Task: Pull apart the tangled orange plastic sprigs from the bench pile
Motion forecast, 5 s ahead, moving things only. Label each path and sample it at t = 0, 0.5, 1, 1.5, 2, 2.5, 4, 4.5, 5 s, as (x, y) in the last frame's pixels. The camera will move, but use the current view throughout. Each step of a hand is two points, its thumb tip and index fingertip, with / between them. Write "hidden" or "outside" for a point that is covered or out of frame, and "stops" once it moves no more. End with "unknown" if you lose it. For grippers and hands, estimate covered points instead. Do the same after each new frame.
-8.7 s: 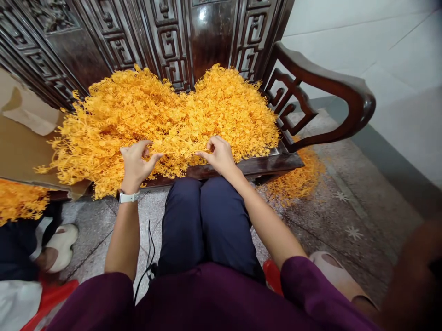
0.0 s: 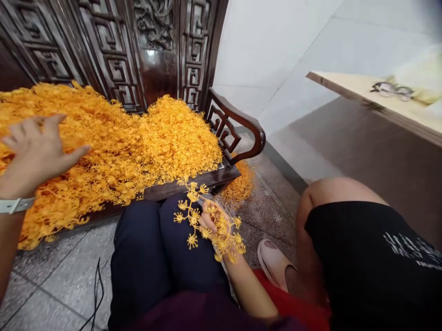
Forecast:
orange plastic flower sprig: (211, 223) (215, 220) (223, 184) (209, 183) (198, 199) (193, 181) (186, 181) (190, 187) (187, 183)
right hand: (215, 202)/(201, 215) (227, 207)/(222, 202) (260, 201)/(254, 203) (223, 181)/(224, 176) (262, 158)/(261, 167) (180, 128)/(177, 135) (189, 137)/(187, 137) (199, 151)/(199, 154) (234, 267)/(235, 250)

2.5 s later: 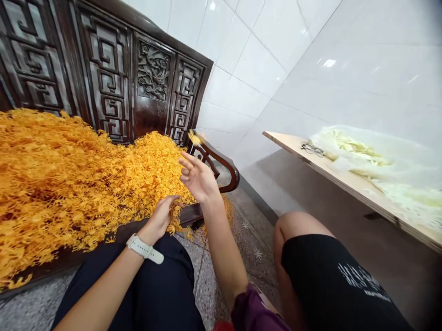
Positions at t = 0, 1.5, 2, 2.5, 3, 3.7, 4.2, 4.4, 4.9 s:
orange plastic flower sprig: (178, 219) (172, 219) (176, 227) (173, 222) (175, 228) (182, 230) (170, 220) (172, 223) (171, 213)
left hand: (179, 198)/(180, 198) (173, 194)/(173, 199) (183, 197)/(179, 206) (176, 191)/(171, 199) (181, 196)/(179, 203) (191, 210)/(186, 222) (172, 192)/(173, 200) (166, 189)/(166, 197) (175, 195)/(171, 196)
right hand: (174, 172)/(169, 175) (181, 179)/(179, 179) (187, 189)/(187, 191) (226, 330)/(226, 307) (182, 190)/(180, 183) (213, 176)/(213, 187) (157, 200)/(154, 207) (191, 177)/(176, 180) (177, 198)/(176, 200)

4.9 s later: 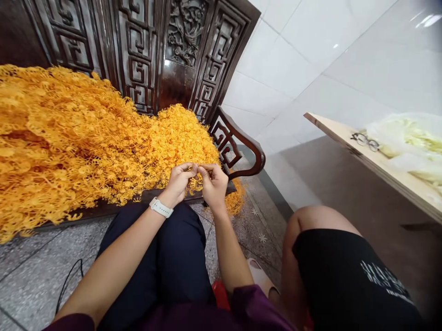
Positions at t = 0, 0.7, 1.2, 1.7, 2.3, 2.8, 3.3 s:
orange plastic flower sprig: (193, 182) (186, 177) (197, 190) (189, 183) (193, 181) (201, 181) (198, 192)
left hand: (198, 167)/(194, 168) (190, 157)/(188, 156) (208, 172)/(204, 180) (191, 157)/(190, 163) (193, 160)/(190, 162) (204, 166)/(203, 168) (190, 156)/(191, 157)
right hand: (202, 169)/(199, 171) (199, 159)/(197, 156) (218, 161)/(216, 168) (215, 265)/(224, 245) (219, 161)/(215, 160) (210, 171)/(208, 173) unknown

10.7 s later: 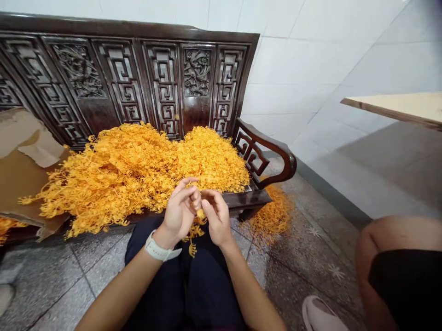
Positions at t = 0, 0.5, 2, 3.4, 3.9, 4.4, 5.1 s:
orange plastic flower sprig: (195, 223) (206, 200) (203, 204) (204, 210) (206, 209) (201, 198) (182, 183)
left hand: (198, 188)/(196, 181) (211, 174)/(211, 171) (213, 184)/(213, 191) (204, 177)/(205, 192) (210, 180)/(208, 193) (203, 172)/(208, 174) (172, 158)/(179, 163)
right hand: (203, 202)/(201, 197) (217, 181)/(215, 179) (217, 187)/(221, 192) (219, 191)/(227, 199) (217, 190)/(226, 199) (203, 190)/(204, 182) (215, 291)/(221, 268)

